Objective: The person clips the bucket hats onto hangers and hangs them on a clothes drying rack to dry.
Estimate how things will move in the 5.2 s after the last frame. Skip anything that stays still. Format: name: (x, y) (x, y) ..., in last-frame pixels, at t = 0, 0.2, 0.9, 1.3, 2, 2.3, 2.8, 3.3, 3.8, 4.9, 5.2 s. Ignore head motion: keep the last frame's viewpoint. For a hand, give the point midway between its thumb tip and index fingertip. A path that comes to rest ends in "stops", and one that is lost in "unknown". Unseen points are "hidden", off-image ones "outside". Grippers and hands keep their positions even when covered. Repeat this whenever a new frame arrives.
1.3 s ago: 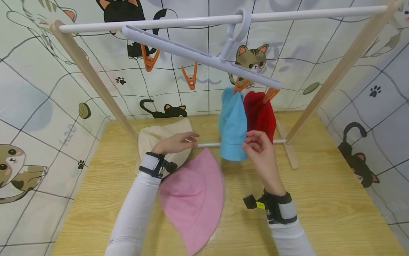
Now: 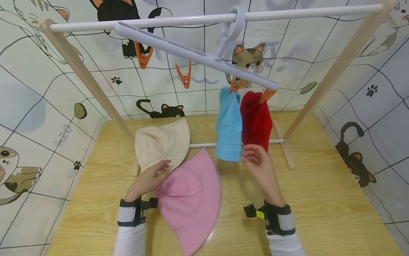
pink bucket hat: (190, 198) (190, 198) (190, 198) (190, 198) (190, 198) (190, 198) (190, 198) (191, 198) (193, 198) (194, 190) (190, 184)
left hand: (173, 167) (168, 169) (155, 177) (155, 182) (151, 186) (153, 189) (159, 193) (163, 194) (166, 190) (178, 172) (177, 165)
right hand: (246, 153) (246, 154) (247, 158) (246, 159) (246, 160) (246, 160) (246, 162) (244, 163) (243, 163) (239, 163) (237, 164)

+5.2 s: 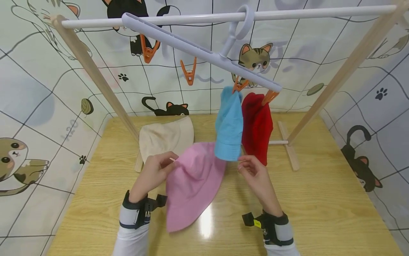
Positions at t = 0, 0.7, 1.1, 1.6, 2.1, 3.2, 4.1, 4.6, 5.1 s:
pink bucket hat: (194, 182) (178, 176) (176, 170) (178, 162) (180, 156) (186, 141) (191, 137) stops
left hand: (182, 163) (166, 160) (164, 154) (167, 145) (169, 136) (177, 122) (185, 116) (185, 112) (186, 113)
right hand: (242, 163) (239, 164) (239, 163) (235, 159) (227, 151) (216, 121) (206, 88) (199, 73) (191, 66)

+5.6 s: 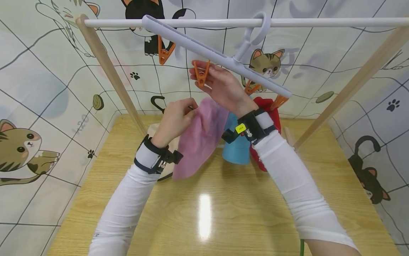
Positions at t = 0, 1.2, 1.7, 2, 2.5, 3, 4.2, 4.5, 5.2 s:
pink bucket hat: (201, 135) (199, 123) (201, 120) (200, 120) (200, 120) (204, 125) (207, 124) (205, 121) (203, 122)
left hand: (198, 111) (197, 93) (197, 92) (197, 90) (198, 89) (204, 93) (206, 99) (202, 102) (195, 114)
right hand: (204, 66) (208, 62) (209, 66) (206, 67) (206, 67) (211, 69) (223, 105) (226, 116) (227, 132)

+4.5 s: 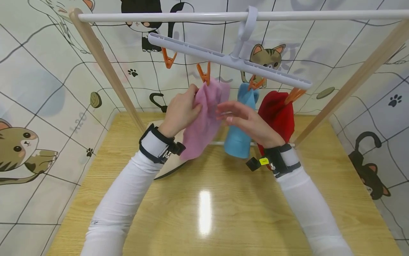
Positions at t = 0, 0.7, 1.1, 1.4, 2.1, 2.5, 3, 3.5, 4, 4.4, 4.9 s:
beige bucket hat: (173, 161) (173, 161) (173, 161) (173, 161) (173, 161) (173, 161) (173, 161) (173, 161) (173, 161) (173, 161) (177, 144)
left hand: (201, 99) (194, 112) (192, 120) (188, 128) (179, 150) (174, 155) (161, 151) (155, 148) (152, 143) stops
right hand: (226, 114) (227, 129) (227, 137) (225, 143) (224, 153) (225, 156) (224, 161) (224, 168) (223, 177) (225, 181) (226, 185)

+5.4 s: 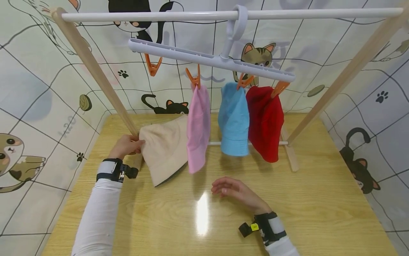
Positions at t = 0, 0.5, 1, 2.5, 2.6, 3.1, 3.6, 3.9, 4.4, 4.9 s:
beige bucket hat: (166, 148) (169, 150) (169, 149) (165, 156) (164, 156) (160, 150) (158, 145) (156, 142) (154, 139) (151, 136)
left hand: (146, 143) (152, 140) (153, 133) (152, 135) (151, 135) (151, 128) (147, 120) (143, 117) (141, 113) (139, 109)
right hand: (220, 188) (220, 190) (219, 191) (217, 194) (217, 194) (216, 194) (214, 193) (210, 191) (200, 184) (187, 170)

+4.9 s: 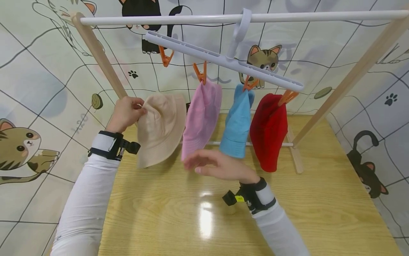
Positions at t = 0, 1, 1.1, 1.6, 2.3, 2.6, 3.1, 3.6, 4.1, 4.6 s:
beige bucket hat: (161, 129) (163, 128) (163, 128) (164, 132) (170, 142) (175, 147) stops
left hand: (147, 108) (154, 102) (154, 103) (162, 108) (174, 117) (181, 122) (184, 124) (182, 125) (178, 125) (175, 122)
right hand: (193, 167) (175, 107) (175, 101) (175, 85) (179, 65) (180, 62) (179, 59) (172, 59) (172, 60) (167, 63)

